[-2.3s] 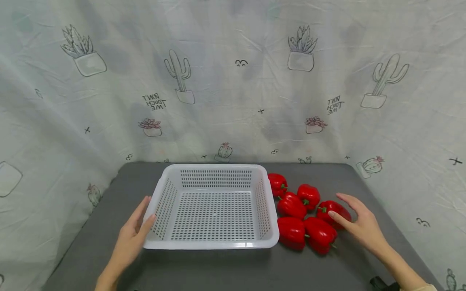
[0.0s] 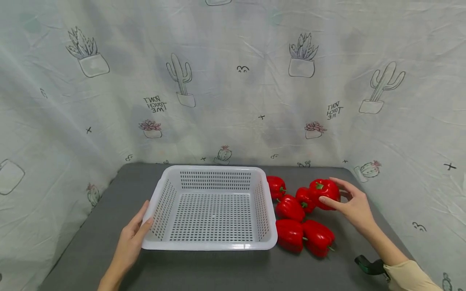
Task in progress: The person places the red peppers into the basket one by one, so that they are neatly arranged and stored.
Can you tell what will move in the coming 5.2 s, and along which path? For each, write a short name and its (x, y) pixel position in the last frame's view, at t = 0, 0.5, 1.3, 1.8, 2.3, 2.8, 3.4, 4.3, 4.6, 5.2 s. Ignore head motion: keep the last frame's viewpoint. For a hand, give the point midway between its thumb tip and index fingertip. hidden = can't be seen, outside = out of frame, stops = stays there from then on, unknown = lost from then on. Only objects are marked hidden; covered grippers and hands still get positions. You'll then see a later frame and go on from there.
red bell pepper: (325, 194) (285, 183) (233, 181) (206, 178) (190, 183) (186, 188) (183, 190) stops
right hand: (327, 190) (288, 179) (232, 176) (206, 171) (189, 179) (184, 186) (182, 187) (189, 184) (193, 183) (220, 180)

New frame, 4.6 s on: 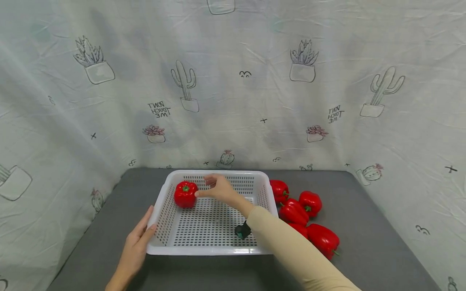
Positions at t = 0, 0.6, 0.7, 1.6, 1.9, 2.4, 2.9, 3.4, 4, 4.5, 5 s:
red bell pepper: (323, 241) (323, 241) (323, 241) (323, 241) (323, 241) (323, 241) (323, 241) (323, 241) (326, 238) (331, 235) (332, 234)
right hand: (197, 187) (224, 183) (235, 183) (328, 229) (334, 237) (327, 239) (327, 240) (327, 242) (329, 237) (335, 235) (337, 232)

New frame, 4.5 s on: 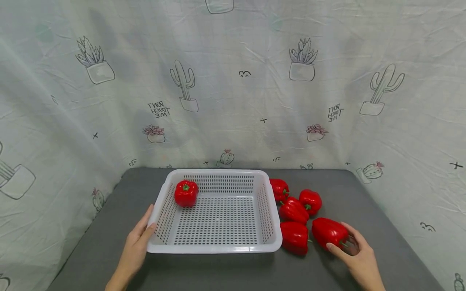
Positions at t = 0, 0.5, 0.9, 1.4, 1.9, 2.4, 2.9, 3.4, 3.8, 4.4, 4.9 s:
red bell pepper: (330, 234) (331, 232) (330, 231) (327, 218) (298, 200) (268, 184) (241, 184) (220, 182) (214, 185) (213, 190) (212, 192)
right hand: (335, 233) (337, 231) (336, 229) (333, 217) (303, 198) (273, 183) (240, 183) (215, 181) (209, 182) (207, 187) (207, 190)

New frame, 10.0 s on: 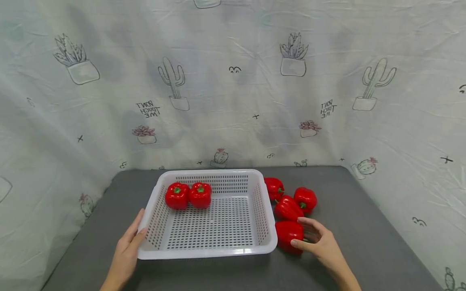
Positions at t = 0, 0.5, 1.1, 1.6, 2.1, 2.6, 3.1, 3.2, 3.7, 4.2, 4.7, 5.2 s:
red bell pepper: (289, 238) (289, 237) (290, 237) (289, 237) (290, 236) (290, 236) (292, 232) (293, 230) (297, 226) (299, 225) (302, 222) (299, 214)
right hand: (294, 230) (292, 233) (291, 234) (291, 233) (291, 234) (291, 233) (296, 230) (298, 229) (303, 223) (304, 222) (308, 219) (305, 209)

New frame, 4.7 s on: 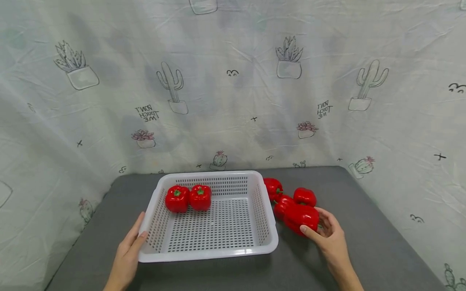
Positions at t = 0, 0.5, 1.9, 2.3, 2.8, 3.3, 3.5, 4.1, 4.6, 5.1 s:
red bell pepper: (301, 220) (299, 211) (234, 179) (229, 183) (229, 188) (227, 194) (224, 195) (221, 196) stops
right hand: (308, 217) (305, 207) (228, 175) (223, 179) (223, 185) (224, 192) (221, 193) (218, 195) (218, 195) (233, 175)

